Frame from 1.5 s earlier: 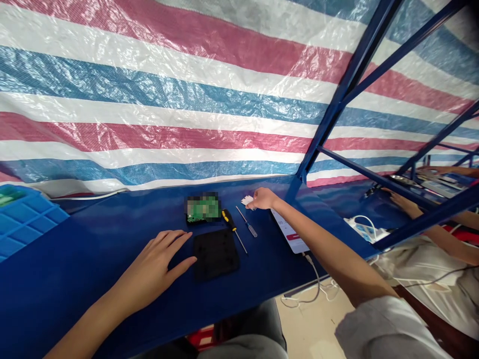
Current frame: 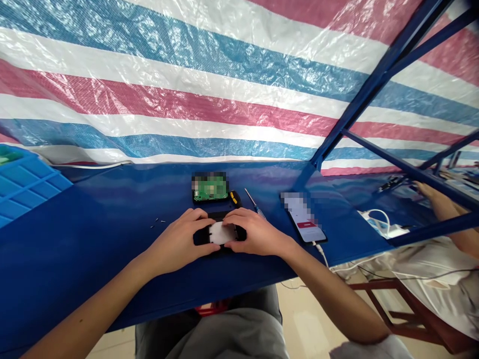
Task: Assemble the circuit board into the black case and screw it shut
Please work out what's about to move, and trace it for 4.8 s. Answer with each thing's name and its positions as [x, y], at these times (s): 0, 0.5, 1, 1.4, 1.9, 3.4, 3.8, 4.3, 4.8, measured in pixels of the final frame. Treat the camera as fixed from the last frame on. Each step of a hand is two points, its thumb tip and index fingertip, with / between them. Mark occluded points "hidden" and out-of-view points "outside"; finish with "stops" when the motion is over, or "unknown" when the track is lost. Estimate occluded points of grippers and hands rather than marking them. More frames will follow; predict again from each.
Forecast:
yellow and black screwdriver: [235, 199] [235, 199] [235, 199] [235, 199] [241, 203] [264, 179] [274, 180] [290, 179] [297, 180]
left hand: [219, 245]/[219, 227] [219, 242]/[218, 223] [220, 243]/[217, 225] [219, 241]/[216, 221] [218, 240]/[214, 220] [215, 239]/[213, 219] [222, 212]/[222, 208] [232, 203]/[230, 207] [231, 204]/[231, 208]
right hand: [227, 246]/[220, 228] [226, 248]/[224, 224] [226, 248]/[223, 225] [263, 210]/[265, 209] [242, 206]/[248, 206] [250, 188]/[257, 174] [256, 183]/[260, 172] [262, 183]/[266, 172] [264, 183]/[267, 172]

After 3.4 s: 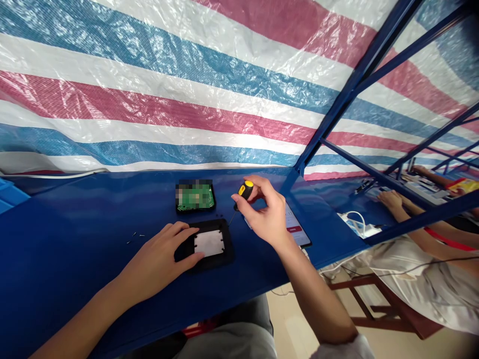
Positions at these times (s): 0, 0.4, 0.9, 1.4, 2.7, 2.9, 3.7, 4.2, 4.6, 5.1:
yellow and black screwdriver: [242, 195] [257, 193] [274, 191] [282, 192] [294, 193] [296, 193] [301, 192] [301, 193] [298, 191] [249, 193]
tiny black screw: [218, 214] [219, 214] [221, 214] [222, 214] [223, 229] [223, 231] stops
left hand: [201, 251]/[200, 229] [208, 222]/[209, 218] [219, 212]/[217, 216] [218, 213]/[218, 217] [220, 230]/[217, 234] [220, 232]/[216, 236] [221, 232]/[218, 237] [222, 232]/[219, 238] [212, 233]/[210, 221] [202, 264]/[200, 219]
right hand: [236, 197]/[243, 183] [242, 192]/[246, 180] [248, 191]/[251, 180] [250, 191]/[253, 180] [252, 192]/[257, 180] [252, 192]/[257, 180] [253, 193]/[258, 181] [254, 192]/[258, 180] [247, 198]/[255, 182] [227, 206]/[232, 191]

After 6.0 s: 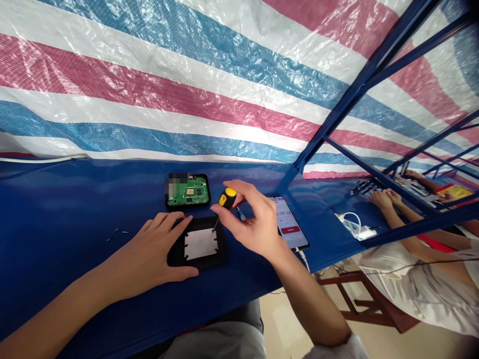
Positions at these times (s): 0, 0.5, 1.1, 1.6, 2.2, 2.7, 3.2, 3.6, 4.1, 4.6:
yellow and black screwdriver: [226, 202] [225, 203] [222, 206] [224, 201] [223, 202] [224, 202] [241, 195] [255, 192] [259, 191] [259, 191]
left hand: [191, 266]/[192, 216] [197, 265]/[192, 217] [192, 267]/[192, 217] [192, 266]/[192, 217] [192, 267]/[192, 217] [191, 267]/[192, 216] [193, 261]/[193, 214] [219, 210]/[217, 210] [218, 210]/[216, 215] [216, 209]/[212, 216]
right hand: [216, 209]/[223, 189] [216, 205]/[215, 187] [215, 208]/[210, 187] [225, 203]/[214, 182] [217, 208]/[212, 185] [221, 206]/[210, 180] [233, 198]/[236, 176] [247, 192]/[251, 176] [251, 192]/[256, 175] [251, 192]/[256, 176]

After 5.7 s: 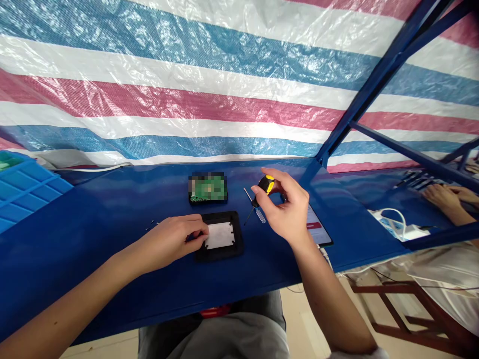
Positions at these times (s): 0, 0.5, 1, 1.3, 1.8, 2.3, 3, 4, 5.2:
yellow and black screwdriver: [263, 189] [262, 189] [261, 190] [261, 189] [257, 191] [223, 199] [207, 202] [202, 205] [199, 207]
tiny black screw: [207, 235] [207, 235] [206, 235] [206, 235] [205, 236] [201, 236] hidden [116, 229] [106, 232]
left hand: [206, 237]/[208, 240] [204, 239]/[209, 241] [206, 237]/[209, 239] [205, 237]/[209, 240] [203, 238]/[209, 238] [205, 237]/[211, 239] [205, 263]/[204, 221] stops
right hand: [257, 188]/[261, 173] [256, 189]/[259, 174] [256, 190]/[258, 174] [254, 189]/[258, 175] [249, 193]/[253, 173] [213, 202]/[214, 182] [196, 210]/[195, 191] [194, 213]/[190, 194] [191, 216]/[187, 197]

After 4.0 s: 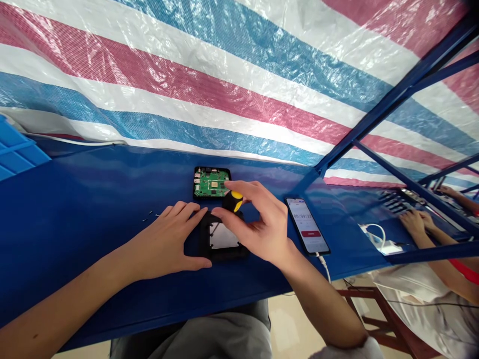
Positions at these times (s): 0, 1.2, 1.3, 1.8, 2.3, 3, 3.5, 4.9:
yellow and black screwdriver: [231, 203] [219, 206] [219, 206] [221, 204] [221, 204] [223, 205] [223, 208] [276, 193]
left hand: [212, 260]/[210, 218] [210, 261]/[209, 218] [210, 260]/[209, 217] [209, 259]/[208, 214] [210, 260]/[209, 216] [209, 260]/[208, 218] [209, 260]/[209, 215] [203, 255]/[206, 209]
right hand: [218, 211]/[222, 190] [215, 214]/[218, 193] [215, 214]/[217, 192] [224, 210]/[218, 190] [227, 212]/[212, 187] [223, 211]/[212, 183] [221, 215]/[211, 189] [269, 196]/[270, 194]

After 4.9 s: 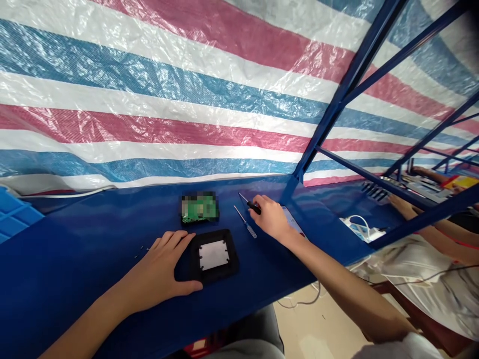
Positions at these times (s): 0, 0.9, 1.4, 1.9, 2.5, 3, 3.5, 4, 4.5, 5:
yellow and black screwdriver: [253, 206] [252, 217] [252, 217] [252, 217] [252, 217] [252, 217] [252, 217] [252, 217] hidden hidden
green circuit board in black case: [199, 207] [199, 207] [199, 207] [199, 207] [198, 208] [199, 209] [199, 209] [199, 219] stops
left hand: [197, 279]/[195, 234] [197, 284]/[198, 233] [183, 253]/[181, 229] [146, 236]/[146, 229] [183, 233]/[183, 193] [188, 232]/[190, 196] [184, 231]/[185, 192] [184, 243]/[184, 196] [182, 236]/[186, 205] [191, 232]/[193, 200]
right hand: [252, 209]/[253, 207] [227, 242]/[222, 229] [227, 246]/[222, 233] [232, 236]/[228, 230] [216, 228]/[210, 190] [216, 227]/[207, 190] [217, 231]/[209, 189] [220, 242]/[209, 194] [212, 245]/[199, 202] [192, 251]/[191, 219]

